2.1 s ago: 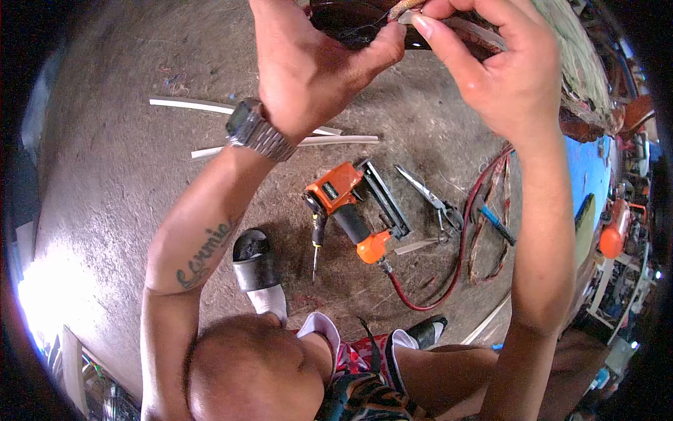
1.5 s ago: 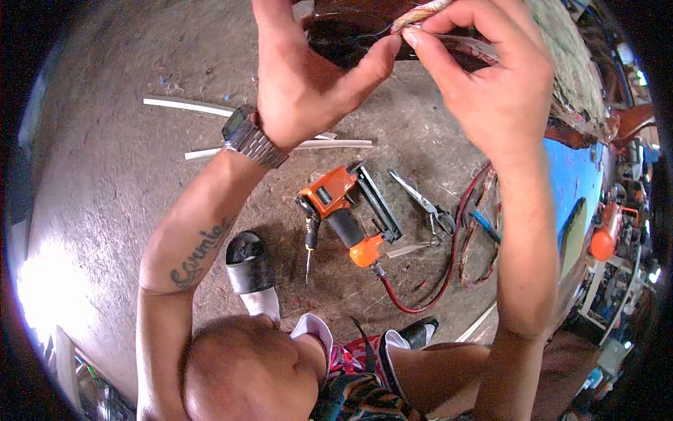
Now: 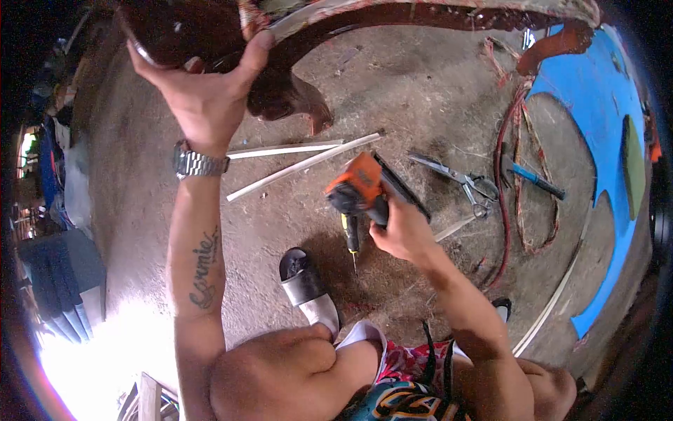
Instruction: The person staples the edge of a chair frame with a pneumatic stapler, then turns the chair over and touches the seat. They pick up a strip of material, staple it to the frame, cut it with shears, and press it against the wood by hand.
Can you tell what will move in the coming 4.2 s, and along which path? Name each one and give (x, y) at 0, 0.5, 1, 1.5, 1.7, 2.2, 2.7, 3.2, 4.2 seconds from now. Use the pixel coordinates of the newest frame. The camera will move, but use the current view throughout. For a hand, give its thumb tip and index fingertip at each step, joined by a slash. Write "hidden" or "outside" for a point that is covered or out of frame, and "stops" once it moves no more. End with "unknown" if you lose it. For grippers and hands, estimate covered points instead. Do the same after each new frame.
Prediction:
orange pneumatic stapler: (373, 195) (407, 167) (400, 149) (337, 156) (329, 154) (368, 152) (374, 134) (357, 162) (331, 161)
wooden armchair with floral upholstery: (368, 13) outside outside outside outside outside outside outside outside
red air hose: (505, 216) (490, 144) (487, 143) (505, 177) (539, 201) (511, 173) (501, 174) (509, 113) (477, 93)
left hand: (265, 43)/(152, 30) (267, 43)/(141, 32) (263, 38)/(144, 29) (259, 39)/(166, 28) (263, 40)/(157, 23) (262, 41)/(159, 29) (261, 45)/(163, 25) (240, 59)/(162, 24) (248, 48)/(160, 20)
right hand: (372, 222)/(383, 179) (385, 200)/(385, 169) (366, 164)/(361, 152) (343, 173)/(344, 119) (337, 227)/(356, 130) (345, 206)/(355, 145) (358, 179)/(354, 142) (335, 203)/(316, 154) (337, 177)/(304, 134)

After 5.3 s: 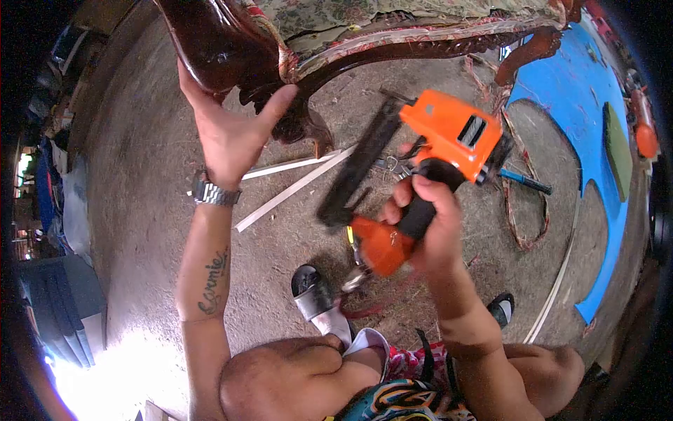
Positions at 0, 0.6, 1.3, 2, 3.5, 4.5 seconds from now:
orange pneumatic stapler: (419, 171) (472, 202) (466, 193) stops
wooden armchair with floral upholstery: (363, 23) (359, 13) (370, 7) (370, 7) outside outside
red air hose: (494, 121) (514, 220) (501, 204) stops
left hand: (284, 86)/(198, 51) (299, 65)/(200, 53) (252, 127)/(182, 99) (178, 129)/(172, 114) unknown
right hand: (420, 179)/(405, 157) (454, 228)/(469, 194) (447, 182)/(455, 161) (388, 178)/(390, 155) unknown

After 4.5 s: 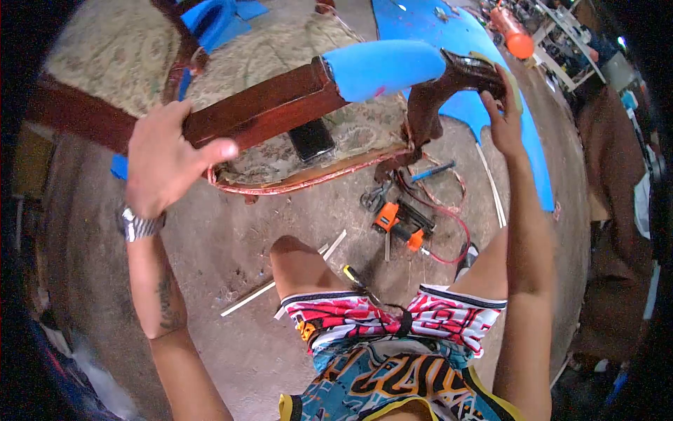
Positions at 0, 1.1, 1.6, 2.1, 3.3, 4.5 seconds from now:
wooden armchair with floral upholstery: (294, 105) (296, 139) (310, 124) (314, 121) (321, 112) (321, 112)
left hand: (234, 143)/(187, 112) (190, 153)/(156, 125) (195, 168)/(146, 131) (218, 156)/(166, 137) (198, 110)/(180, 134) (192, 118)/(180, 132)
right hand: (481, 94)/(496, 67) (313, 137)/(313, 112) (320, 147)/(310, 131) (317, 150)/(307, 132) (317, 152)/(309, 134) (333, 187)/(324, 177)

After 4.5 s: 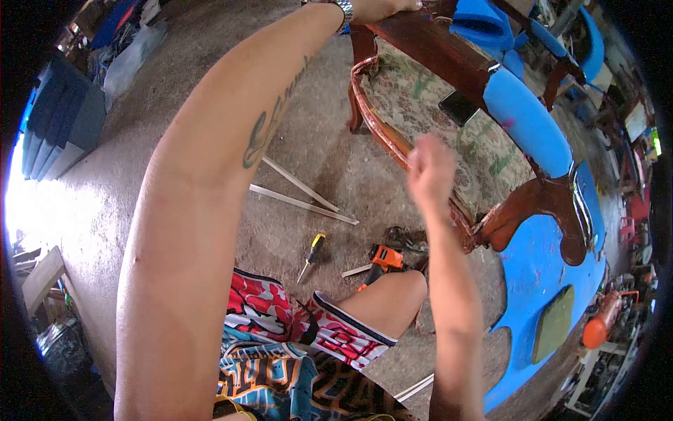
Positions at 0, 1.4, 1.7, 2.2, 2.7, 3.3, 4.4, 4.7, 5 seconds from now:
wooden armchair with floral upholstery: (463, 126) (463, 126) (463, 126) (463, 126) (463, 126) (461, 128) (445, 138) stops

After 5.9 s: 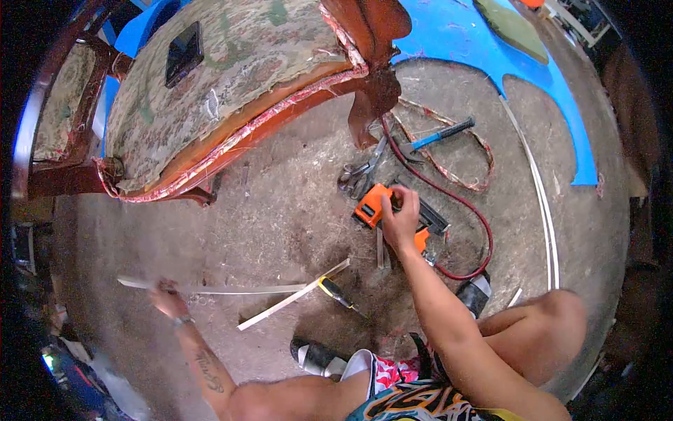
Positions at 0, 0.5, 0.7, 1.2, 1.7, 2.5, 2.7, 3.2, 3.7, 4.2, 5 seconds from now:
orange pneumatic stapler: (400, 218) (400, 218) (400, 218) (400, 218) (400, 218) (400, 218) (400, 218) (400, 218) (400, 218) (400, 218) (410, 189)
long white strip: (216, 288) (245, 203) (236, 221) (227, 156) (257, 114) (266, 104) (259, 102) (247, 109) (251, 124) (231, 125) (227, 128)
red air hose: (468, 205) (468, 205) (468, 205) (468, 205) (468, 205) (468, 205) (468, 205) (468, 205) (468, 205) (468, 205) (517, 169)
left hand: (160, 284)/(163, 280) (263, 211)/(258, 186) (266, 218)/(259, 202) (292, 139)/(274, 135) (294, 105)/(279, 102) (296, 105)/(314, 91) (303, 95)/(318, 83) (333, 88)/(340, 69) (334, 83)/(337, 72) (344, 75)/(335, 75) (331, 90)/(353, 76)
right hand: (381, 196)/(392, 189) (305, 84)/(320, 87) (241, 41)/(252, 39) (419, 166)/(416, 159) (358, 73)/(359, 75) (353, 75)/(357, 78) (354, 74)/(352, 80) (359, 72)/(357, 78) (381, 119)/(377, 116) (381, 234)/(394, 204) (435, 208)/(416, 172)

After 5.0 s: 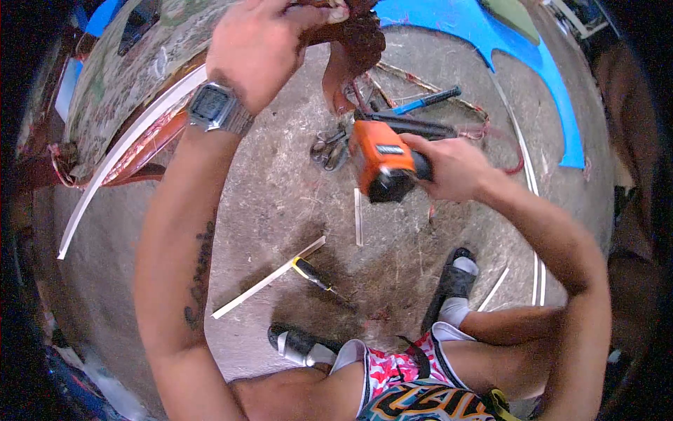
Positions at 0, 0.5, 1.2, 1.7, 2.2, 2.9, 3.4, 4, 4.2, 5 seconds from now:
orange pneumatic stapler: (394, 156) (424, 98) (410, 91) (385, 127) (333, 186) (347, 202) (389, 133) (391, 101) (388, 100) (378, 118)
long white strip: (179, 89) (179, 88) (181, 90) (170, 100) (197, 85) (184, 85) (179, 80) (181, 82) (180, 82) (155, 107)
red air hose: (510, 142) (543, 49) (551, 45) (497, 149) (449, 154) (463, 159) (446, 194) (442, 179) (440, 180) (437, 188)
left hand: (299, 32)/(327, 14) (302, 31)/(320, 17) (302, 29)/(313, 17) (293, 37)/(295, 17) (234, 15)/outside (284, 37)/(313, 11) (282, 39)/(315, 14) (290, 41)/(322, 12) (288, 40)/(311, 15) (251, 49)/(276, 25)
right hand: (423, 179)/(401, 137) (458, 113)/(424, 55) (451, 95)/(421, 50) (413, 158)/(397, 118) (345, 215)/(346, 171) (351, 220)/(348, 194) (359, 187)/(358, 159) (349, 148)/(353, 131) (344, 148)/(347, 124) (340, 163)/(348, 167)

